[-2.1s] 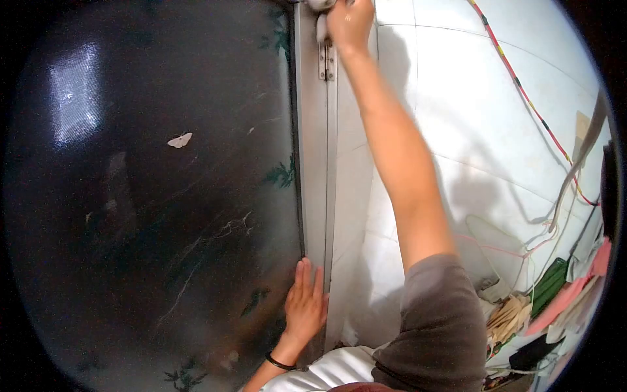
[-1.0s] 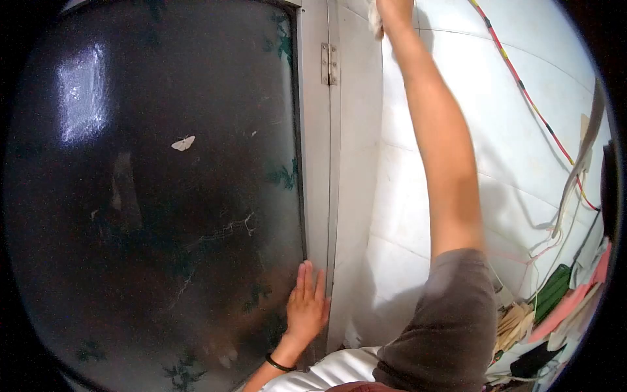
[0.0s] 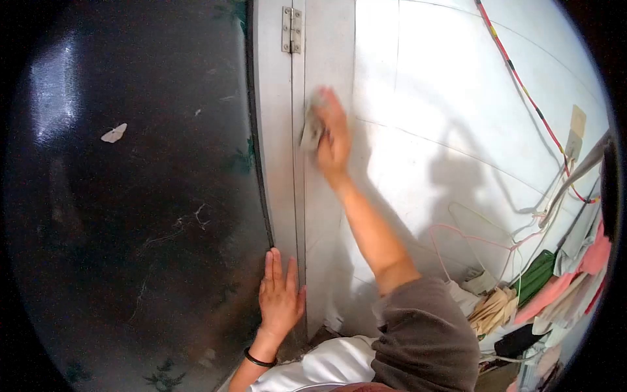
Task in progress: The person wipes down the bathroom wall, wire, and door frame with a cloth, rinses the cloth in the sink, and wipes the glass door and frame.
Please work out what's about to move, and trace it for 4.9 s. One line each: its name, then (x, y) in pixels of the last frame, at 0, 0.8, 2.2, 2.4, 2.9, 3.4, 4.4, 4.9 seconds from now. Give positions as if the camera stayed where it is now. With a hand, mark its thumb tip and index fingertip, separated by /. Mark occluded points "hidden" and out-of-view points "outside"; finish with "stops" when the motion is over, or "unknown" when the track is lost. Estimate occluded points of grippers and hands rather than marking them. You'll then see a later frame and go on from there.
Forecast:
grey cleaning cloth: (312, 125) (334, 128) hidden (351, 204) (358, 233) (356, 256) hidden hidden
left hand: (304, 288)/(291, 259) (301, 292)/(291, 261) (305, 289)/(292, 260) (303, 286)/(290, 256) (305, 289)/(295, 258) (302, 290)/(291, 261) (307, 331)/(305, 313) (299, 333)/(299, 318)
right hand: (326, 122)/(313, 104) (346, 128)/(346, 103) (391, 93)/(386, 83) (354, 217)/(351, 206) (365, 240)/(359, 229) (362, 260)/(359, 249) (331, 92)/(333, 62) (320, 260)/(329, 246)

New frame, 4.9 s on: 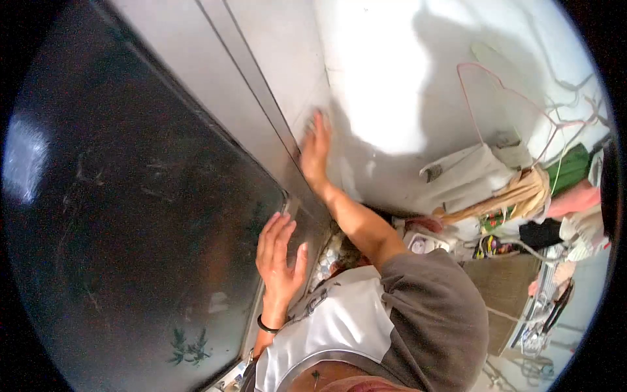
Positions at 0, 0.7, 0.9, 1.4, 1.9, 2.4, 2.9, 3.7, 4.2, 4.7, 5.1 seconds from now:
grey cleaning cloth: hidden (259, 131) (297, 176) (298, 49) (321, 129) (329, 171) (329, 186) (346, 160) hidden hidden hidden
left hand: (299, 242)/(292, 223) (285, 240)/(276, 226) (285, 247)/(276, 234) (281, 250)/(276, 236) (302, 247)/(297, 237) (307, 245)/(304, 235) (319, 247)/(316, 242) (327, 239)/(328, 234) (352, 244)/(353, 241) (361, 257)/(361, 253) (355, 266)/(357, 264)
right hand: (309, 133)/(316, 113) (262, 155)/(259, 136) (298, 191)/(295, 168) (296, 64)/(298, 43) (318, 138)/(326, 117) (326, 180)/(330, 164) (327, 191)/(333, 183) (346, 170)/(350, 154) (369, 157)/(357, 149) (389, 129)/(379, 117) (411, 184)/(403, 179)

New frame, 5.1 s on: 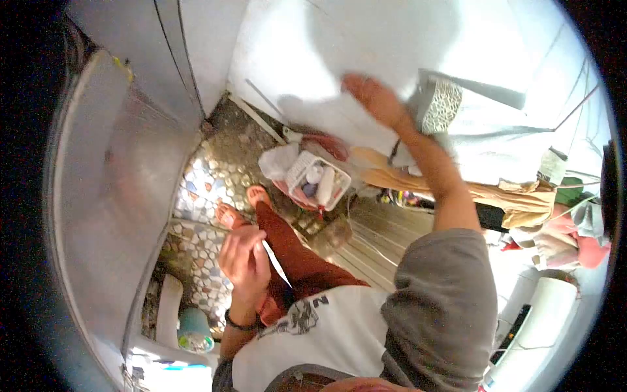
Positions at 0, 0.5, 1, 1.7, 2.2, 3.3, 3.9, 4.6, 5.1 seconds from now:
grey cleaning cloth: hidden hidden hidden hidden hidden outside hidden hidden (238, 76)
left hand: (258, 239)/(261, 236) (265, 226)/(266, 221) (272, 216)/(272, 212) (271, 216)/(271, 212) (254, 224)/(255, 220) (251, 221)/(249, 217) (267, 213)/(266, 208) (257, 211)/(256, 207) (247, 212)/(249, 211)
right hand: (360, 98)/(348, 85) (364, 140)/(355, 132) (298, 94)/(295, 88) (387, 149)/(376, 143) (386, 137)/(377, 127) outside (326, 121)/(320, 116) (311, 123)/(310, 119) (249, 52)/(255, 42)

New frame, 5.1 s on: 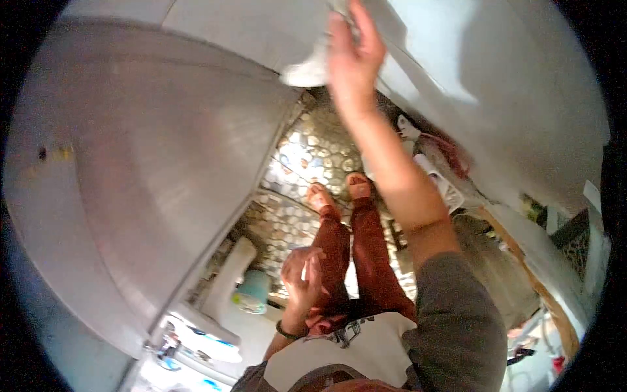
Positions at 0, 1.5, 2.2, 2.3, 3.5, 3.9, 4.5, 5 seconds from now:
grey cleaning cloth: (315, 61) (279, 40) (306, 26) outside hidden outside (177, 91) outside
left hand: (314, 254)/(316, 252) (277, 197)/(276, 201) (264, 212)/(270, 210) (261, 220)/(267, 218) (220, 307)/(224, 304) (208, 306)/(212, 306) (240, 376)/(241, 377) outside
right hand: (329, 21)/(340, 3) (276, 38)/(296, 36) (288, 35)/(304, 22) outside unknown

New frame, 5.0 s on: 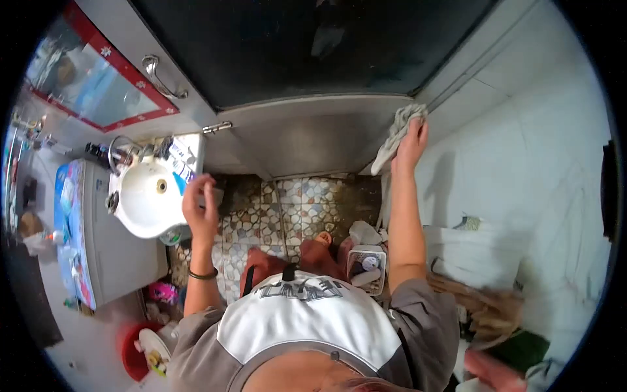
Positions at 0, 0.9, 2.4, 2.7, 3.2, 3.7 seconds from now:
grey cleaning cloth: (401, 130) (341, 95) outside hidden hidden hidden
left hand: (209, 185)/(208, 178) (184, 101)/(179, 94) (184, 105)/(170, 102) (183, 108)/(170, 107) (187, 103)/(175, 95) (186, 104)/(173, 97)
right hand: (420, 119)/(417, 113) (327, 105)/(345, 96) outside unknown

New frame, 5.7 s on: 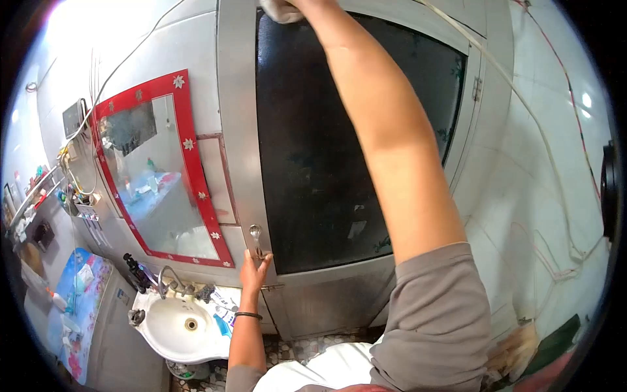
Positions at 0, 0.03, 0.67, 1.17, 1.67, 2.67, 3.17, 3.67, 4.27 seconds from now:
grey cleaning cloth: (280, 10) (288, 11) (222, 38) (251, 238) (248, 197) (251, 72) (391, 67) (396, 182) (389, 259)
right hand: outside outside (223, 16)/outside (267, 236)/(257, 231) unknown

